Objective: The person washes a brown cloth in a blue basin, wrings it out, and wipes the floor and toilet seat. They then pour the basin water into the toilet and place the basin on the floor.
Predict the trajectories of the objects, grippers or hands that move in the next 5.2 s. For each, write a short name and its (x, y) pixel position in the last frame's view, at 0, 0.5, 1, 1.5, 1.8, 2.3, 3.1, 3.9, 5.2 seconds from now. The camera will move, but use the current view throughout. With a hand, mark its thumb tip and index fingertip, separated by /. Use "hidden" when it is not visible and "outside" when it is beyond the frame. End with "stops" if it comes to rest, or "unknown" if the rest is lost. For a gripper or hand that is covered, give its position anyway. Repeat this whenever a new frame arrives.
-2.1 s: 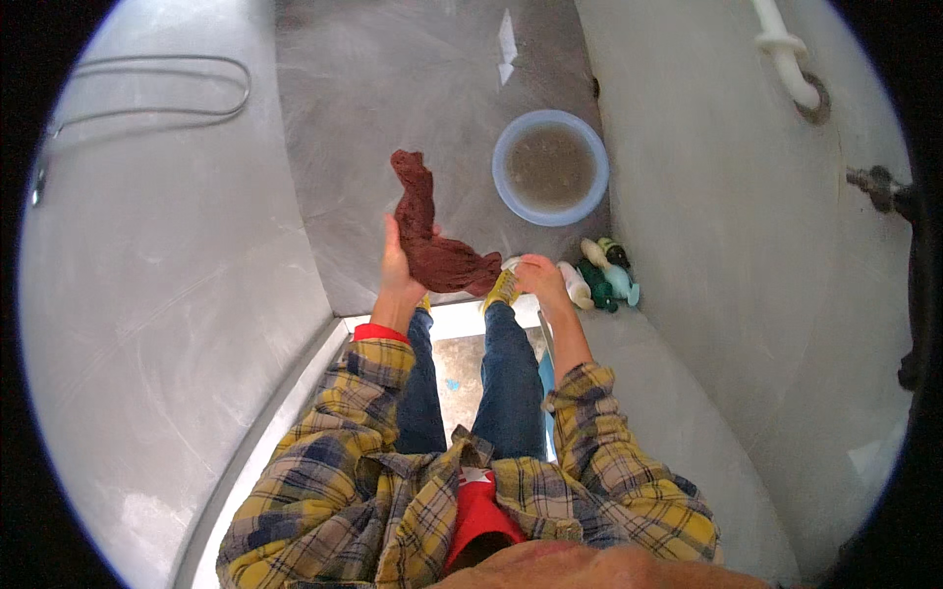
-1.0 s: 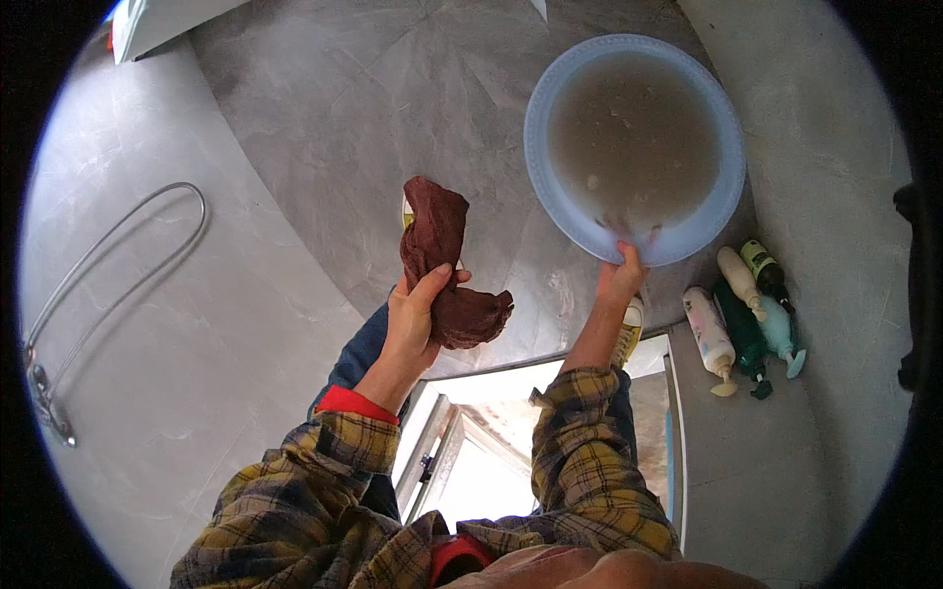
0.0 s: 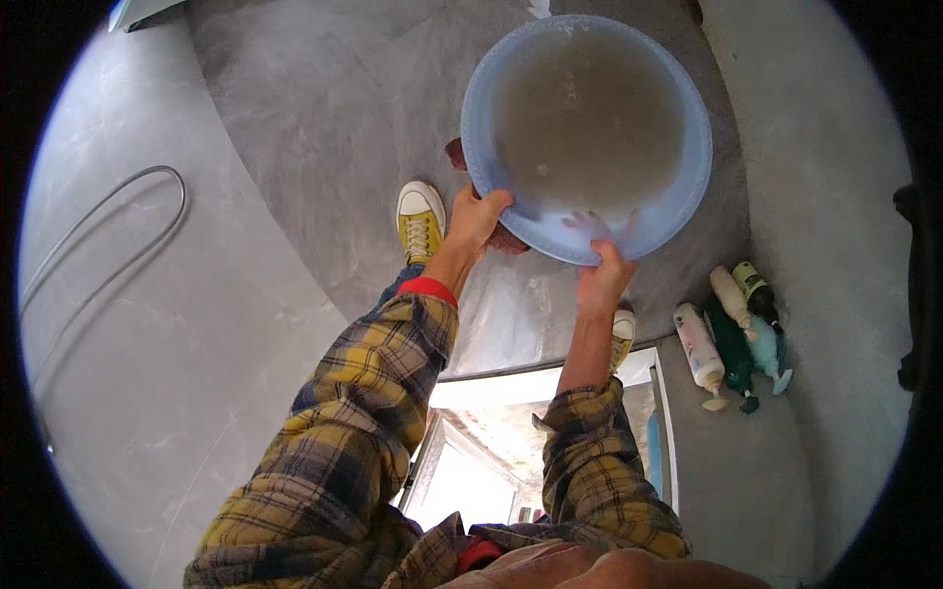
brown cloth: (494, 224) (401, 272) hidden hidden hidden hidden (79, 304) (232, 371) hidden
blue plastic basin: (586, 140) (541, 69) hidden hidden hidden hidden hidden (671, 172) (695, 154)
left hand: (508, 192)/(503, 183) (402, 208)/(409, 187) unknown
right hand: (597, 245)/(624, 211) (592, 272)/(643, 195) unknown

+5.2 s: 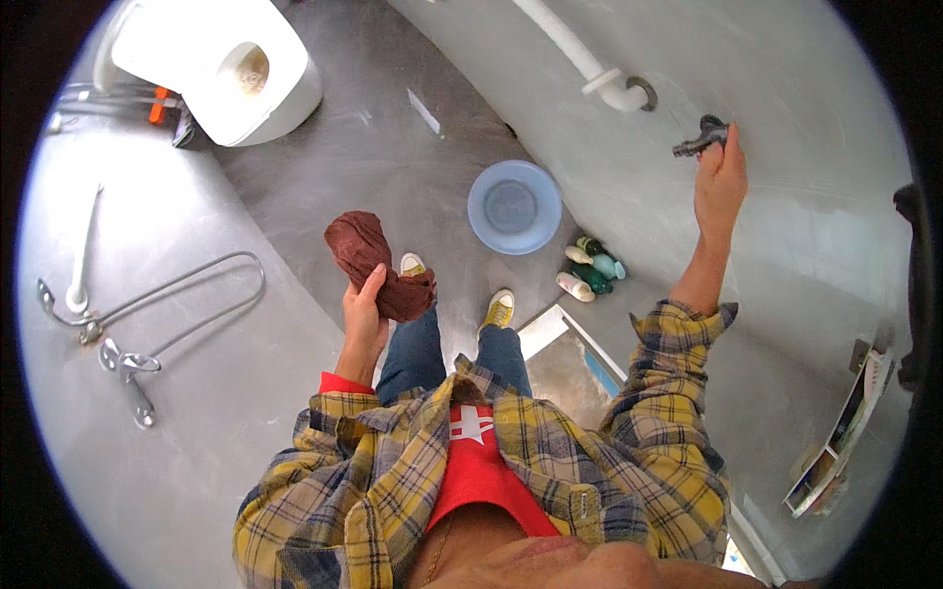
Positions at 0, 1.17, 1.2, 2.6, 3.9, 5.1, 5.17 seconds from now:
brown cloth: (376, 265) (240, 286) (236, 283) outside (316, 1) (328, 51) (327, 53)
left hand: (377, 268)/(379, 259) (238, 283)/(242, 269) (234, 282)/(238, 269) outside unknown
right hand: (713, 147)/(730, 130) (727, 161)/(738, 132) (728, 162)/(738, 131) (282, 25)/outside outside (324, 39)/(357, 24) (325, 39)/(357, 24)

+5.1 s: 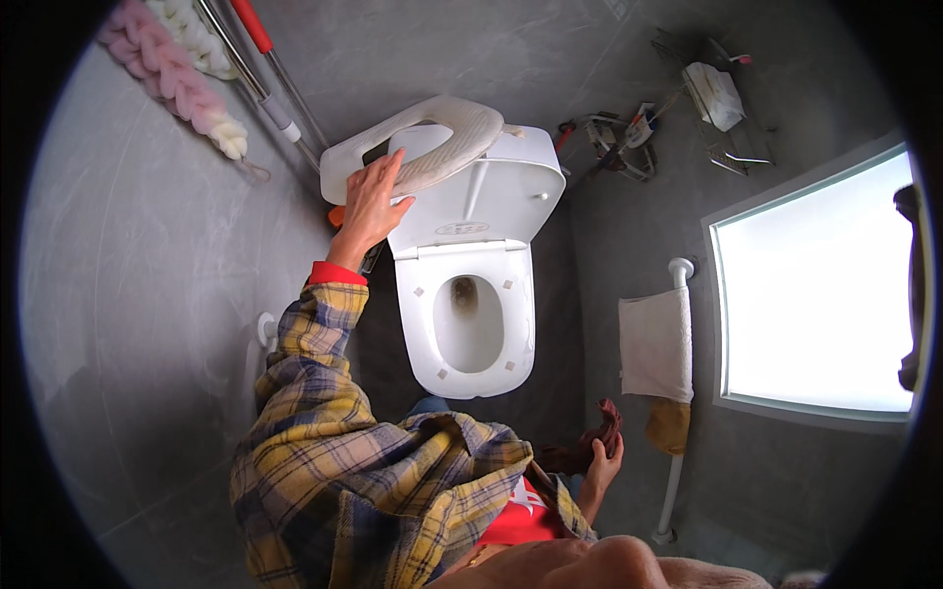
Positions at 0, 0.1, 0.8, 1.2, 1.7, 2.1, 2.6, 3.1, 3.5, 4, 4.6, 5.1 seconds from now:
brown cloth: (592, 440) (591, 441) (594, 443) (595, 440) (587, 452) (590, 445) (562, 493) (514, 515) (499, 517) (519, 507) (501, 513) (520, 498)
white toilet seat cover: (415, 144) (413, 146) (327, 192) (325, 250) (336, 299) (435, 297) (602, 325) (564, 297) (541, 283) (563, 253) (571, 301) (596, 330)
left hand: (404, 196)/(401, 150) (402, 193)/(401, 152) (279, 211)/(275, 201) (292, 254)/(292, 244) (308, 282)/(308, 280) (359, 278)/(366, 277) (529, 238)/(539, 233) (535, 253)/(542, 247) (523, 247)/(529, 239) (527, 229)/(532, 218) (596, 259)/(591, 226) (450, 241)/(449, 216)
right hand: (599, 440)/(617, 429) (599, 440)/(617, 429) (598, 439)/(615, 430) (599, 436)/(616, 427) (596, 447)/(611, 438) (591, 447)/(609, 438) (571, 493)/(592, 492) (523, 516)/(542, 519) (512, 519)/(533, 523) (529, 509)/(550, 511) (507, 515)/(528, 519) (525, 500)/(546, 501)

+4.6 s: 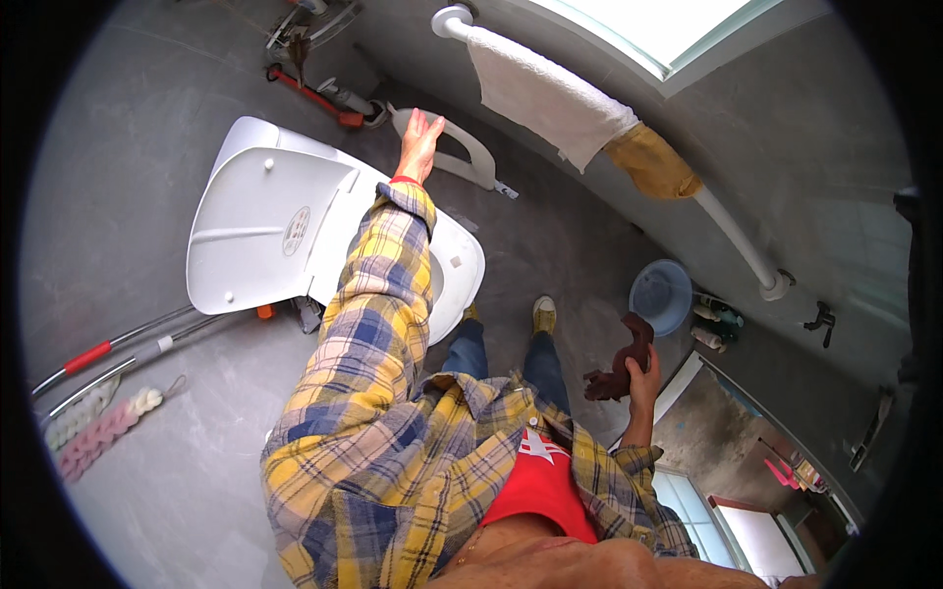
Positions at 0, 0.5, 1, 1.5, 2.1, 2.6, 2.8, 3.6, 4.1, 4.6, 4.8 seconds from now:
brown cloth: (625, 364) (621, 337) (613, 291) (533, 235) (636, 287) (654, 328) (651, 341) (625, 290) (587, 247) (622, 276) (644, 268)
white toilet seat cover: (449, 147) (505, 167) stops
left hand: (443, 119)/(415, 110) (336, 236)/(318, 224) (301, 249)/(298, 242) (520, 262)/(524, 265) (242, 168)/(247, 150) (296, 150)/(293, 159) (304, 155)/(301, 155) (460, 220)/(464, 206) (576, 275)/(577, 272) (556, 257)/(563, 261) (575, 256)/(579, 255)
right hand: (630, 359)/(647, 343) (626, 332)/(640, 315) (623, 274)/(626, 263) (549, 264)/(548, 226) (640, 275)/(644, 273) (665, 300)/(668, 301) (665, 315)/(666, 316) (639, 290)/(641, 282) (607, 277)/(610, 274) (693, 272)/(694, 264) (711, 269)/(709, 260)

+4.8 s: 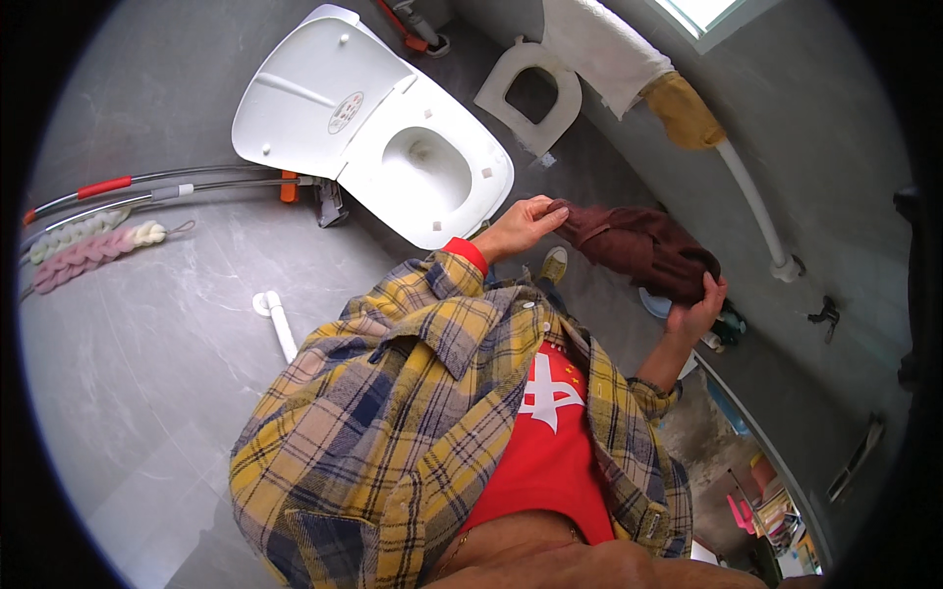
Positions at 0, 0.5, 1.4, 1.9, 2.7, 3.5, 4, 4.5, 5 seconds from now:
brown cloth: (639, 247) (612, 283) (586, 250) (613, 241) (614, 205) (618, 250) (620, 260) (630, 261) (645, 260)
left hand: (567, 213)/(576, 212) (601, 222)/(608, 220) (595, 245)/(601, 230) (634, 249)/(637, 248) (617, 179)/(645, 196) (614, 266)/(619, 264) (619, 257)/(624, 252) (652, 262)/(663, 258) (632, 257)/(642, 238)
right hand: (712, 276)/(715, 266) (653, 293)/(658, 272) (604, 271)/(616, 247) (639, 225)/(655, 209) (682, 263)/(708, 244) (667, 287)/(675, 282) (675, 290)/(678, 285) (646, 296)/(659, 271) (690, 306)/(696, 289)

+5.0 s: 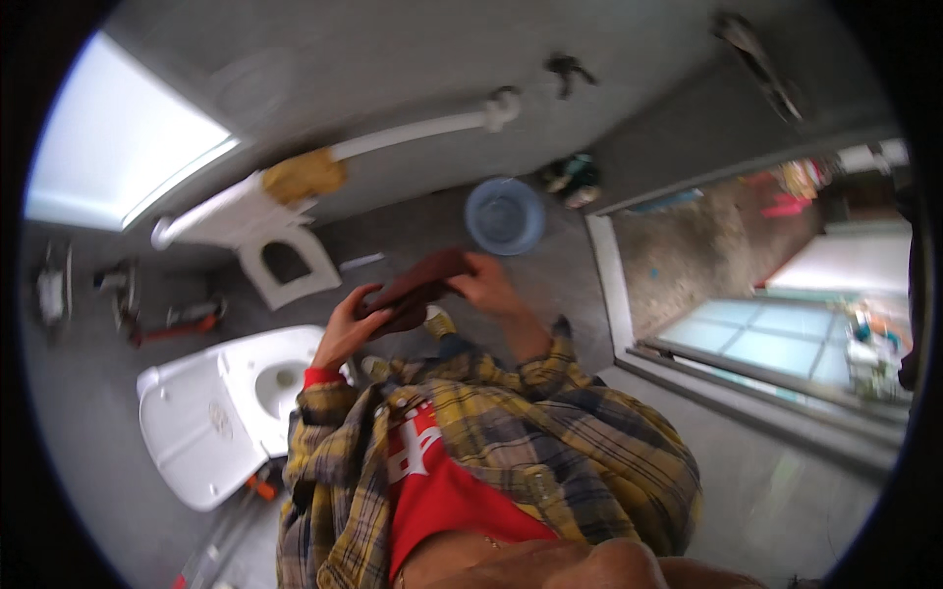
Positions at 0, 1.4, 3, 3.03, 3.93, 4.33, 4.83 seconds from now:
brown cloth: (417, 287) (390, 285) (420, 117) (421, 121) (438, 135) stops
left hand: (387, 311)/(383, 289) (396, 317)/(395, 296) (368, 120)/(358, 95) (372, 127)/(365, 99) (249, 413)/(243, 410) (218, 563)/(221, 567) outside
right hand: (448, 277)/(434, 264) (402, 290)/(387, 273) (469, 98)/(480, 86) (467, 102)/(480, 88) (489, 259)/(493, 251) (451, 288)/(450, 286) (403, 254)/(402, 254)

